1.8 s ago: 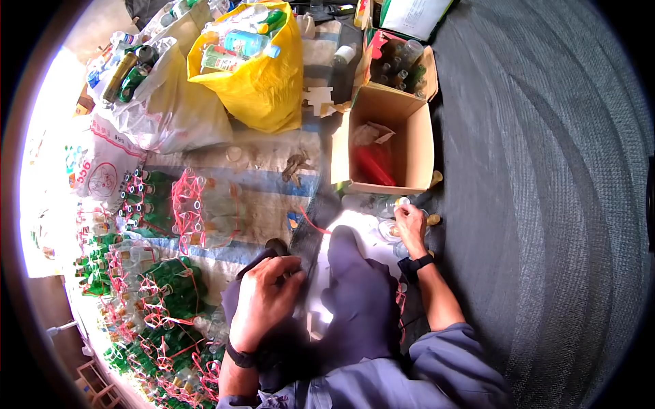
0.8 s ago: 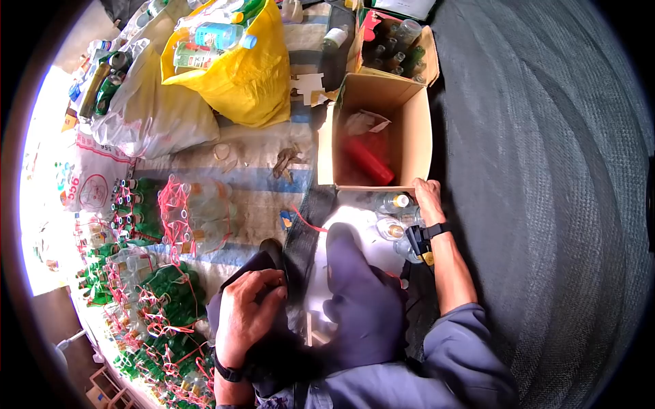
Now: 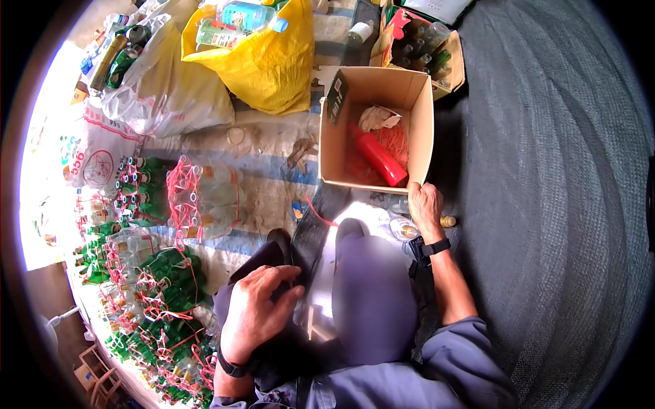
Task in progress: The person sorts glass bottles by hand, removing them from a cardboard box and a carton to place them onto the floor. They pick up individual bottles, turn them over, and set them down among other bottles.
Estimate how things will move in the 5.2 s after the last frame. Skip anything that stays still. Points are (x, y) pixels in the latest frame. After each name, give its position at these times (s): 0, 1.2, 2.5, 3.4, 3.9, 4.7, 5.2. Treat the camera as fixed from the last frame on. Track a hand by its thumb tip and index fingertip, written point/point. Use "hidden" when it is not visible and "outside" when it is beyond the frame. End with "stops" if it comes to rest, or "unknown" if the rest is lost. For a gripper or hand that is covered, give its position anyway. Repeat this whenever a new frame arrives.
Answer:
open brown cardboard box: (376, 130) (362, 136) (387, 132) (372, 128) (377, 123) (362, 131) (365, 133)
left hand: (300, 291)/(296, 271) (298, 291)/(296, 269) (319, 309)/(315, 283) (377, 259)/(374, 248) (375, 262)/(370, 251) (372, 264)/(363, 259) (371, 265)/(361, 259)
right hand: (416, 183)/(416, 194) (408, 190)/(411, 201) (417, 182)/(418, 186) (410, 175)/(409, 193) (418, 168)/(414, 183) (383, 186)/(384, 205) (414, 199)/(425, 186)

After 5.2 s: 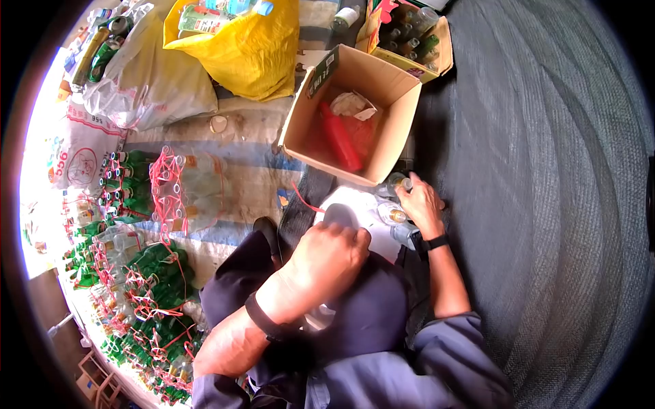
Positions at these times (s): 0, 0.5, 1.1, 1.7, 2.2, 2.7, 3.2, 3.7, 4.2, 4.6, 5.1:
clear glass bottle with yellow neck and white top: (394, 188) (398, 190) (440, 208) (461, 310) (402, 277) (394, 288) (397, 309) (409, 279) (405, 275) (406, 284) (406, 284)
left hand: (362, 250)/(351, 244) (361, 251)/(351, 243) (352, 252)/(348, 237) (344, 251)/(339, 234) (341, 253)/(336, 238) (343, 258)/(334, 243) (344, 264)/(334, 248) (345, 261)/(335, 246) (343, 261)/(333, 244) (341, 257)/(332, 245) (353, 258)/(341, 246)
right hand: (402, 182)/(413, 170) (406, 177)/(415, 181) (451, 194)/(459, 197) (473, 269)/(478, 271) (410, 269)/(414, 267) (391, 282)/(398, 278) (402, 301)/(405, 304) (415, 276)/(420, 280) (414, 268)/(422, 271) (421, 264)/(433, 264) (381, 166)/(388, 173)

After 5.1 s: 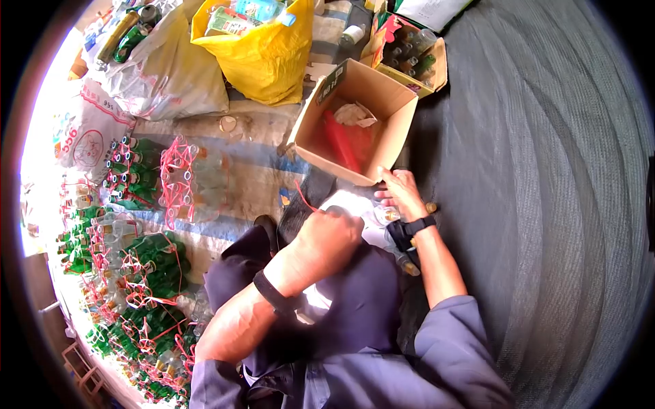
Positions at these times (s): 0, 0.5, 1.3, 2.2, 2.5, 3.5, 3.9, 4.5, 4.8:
open brown cardboard box: (354, 122) (350, 121) (339, 129) (341, 130) (340, 130) (342, 130) (336, 129) (255, 156) (256, 158)
left hand: (355, 239)/(345, 227) (354, 236)/(344, 229) (345, 237)/(341, 230) (333, 234)/(320, 220) (326, 237)/(314, 223) (325, 231)/(316, 222) (330, 239)/(318, 225) (332, 241)/(324, 226) (326, 250)/(324, 236)
right hand: (380, 165)/(385, 174) (371, 172)/(366, 179) (362, 184)/(360, 188) (361, 180)/(354, 189) (358, 178)/(350, 189) (366, 189)/(365, 195) (354, 187)/(355, 187) (296, 187)/(303, 188) (329, 175)/(327, 182)

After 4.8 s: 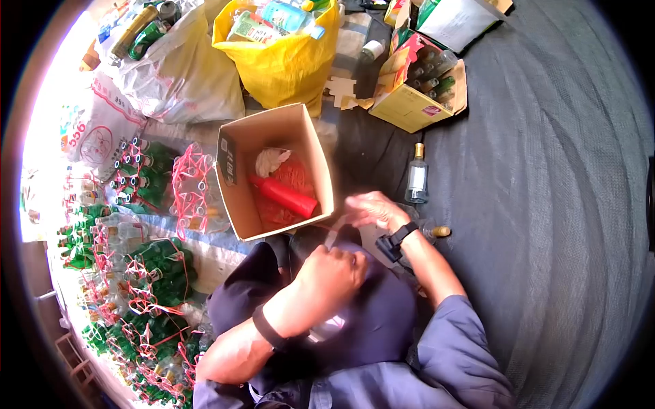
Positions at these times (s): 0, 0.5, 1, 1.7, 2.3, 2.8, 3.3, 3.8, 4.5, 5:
glass bottle with white label and gold cap: (418, 176) (418, 176) (418, 176) (420, 190) (416, 205) (421, 205) (418, 206) (407, 214) stops
left hand: (349, 276)/(349, 263) (318, 267)/(318, 244) (308, 241)/(312, 212) (312, 265)/(314, 235) (325, 274)/(325, 250) (330, 273)/(328, 247) (332, 273)/(330, 249) (335, 274)/(331, 251) (331, 274)/(329, 251) (326, 273)/(325, 243)
right hand: (350, 197)/(346, 202) (411, 163)/(415, 157) (412, 154)/(414, 140) (431, 162)/(434, 155) (432, 197)/(434, 194) (439, 200)/(443, 198) (435, 202)/(439, 198) (420, 215)/(426, 213) (416, 187)/(425, 177) (414, 100)/(417, 85)

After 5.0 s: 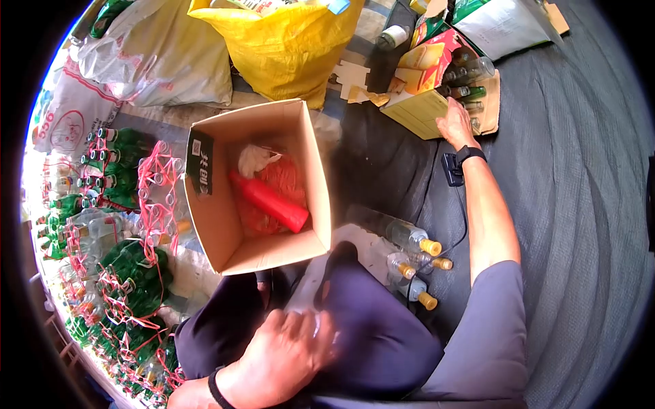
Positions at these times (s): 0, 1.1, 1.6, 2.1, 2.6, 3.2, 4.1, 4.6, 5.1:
open brown cardboard box: (259, 187) (259, 187) (259, 187) (259, 187) (259, 187) (258, 186) (324, 150) (462, 98) (476, 44)
red and yellow carton of bottles: (440, 86) (436, 116) (428, 149) (425, 168) (413, 171) stops
left hand: (319, 346)/(320, 316) (320, 342)/(320, 317) (328, 340)/(321, 324) (334, 337)/(325, 323) (326, 339)/(326, 326) (325, 342)/(323, 332) (328, 349)/(332, 330) (332, 353)/(333, 344) (335, 355)/(335, 346)
right hand: (442, 111)/(448, 93) (424, 155)/(431, 156) (404, 203)/(408, 202) (396, 232)/(401, 232) (407, 228)/(415, 217) (319, 218)/(330, 227) (408, 229)/(405, 233) (529, 190)/(520, 188) (500, 82)/(493, 80)

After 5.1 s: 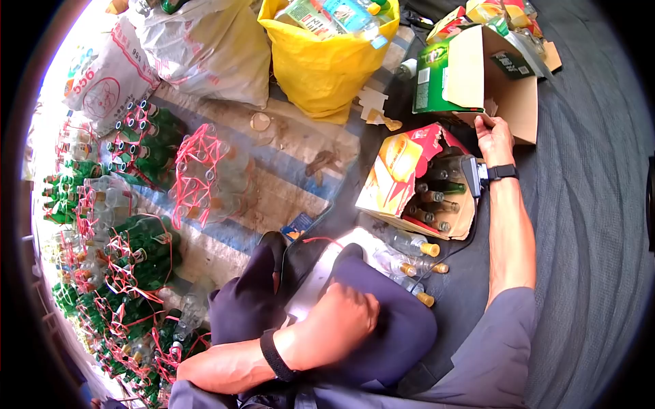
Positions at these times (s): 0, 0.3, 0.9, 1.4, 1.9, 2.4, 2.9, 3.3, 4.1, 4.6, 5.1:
open brown cardboard box: (476, 82) (461, 106) (453, 98) stops
clear uncapped glass bottle: hidden hidden hidden hidden (424, 215) (414, 206) (420, 208) (460, 224) (344, 299) (331, 287) (217, 283)
left hand: (354, 316)/(355, 306) (348, 307)/(349, 295) (348, 307)/(350, 291) (345, 308)/(347, 295) (345, 310)/(341, 296) (348, 309)/(347, 290) (347, 308)/(345, 296) (361, 301)/(354, 288) (341, 307)/(319, 257) (318, 303)/(302, 248) (227, 307)/(202, 280)
right hand: (492, 112)/(487, 111) (472, 119)/(467, 117) (459, 112)/(453, 116) (457, 145)/(454, 142) (428, 212)/(426, 207) (409, 204)/(410, 203) (428, 196)/(435, 202) (498, 215)/(504, 225) (345, 308)/(375, 301) (389, 266)/(382, 274) (320, 291)/(327, 285)

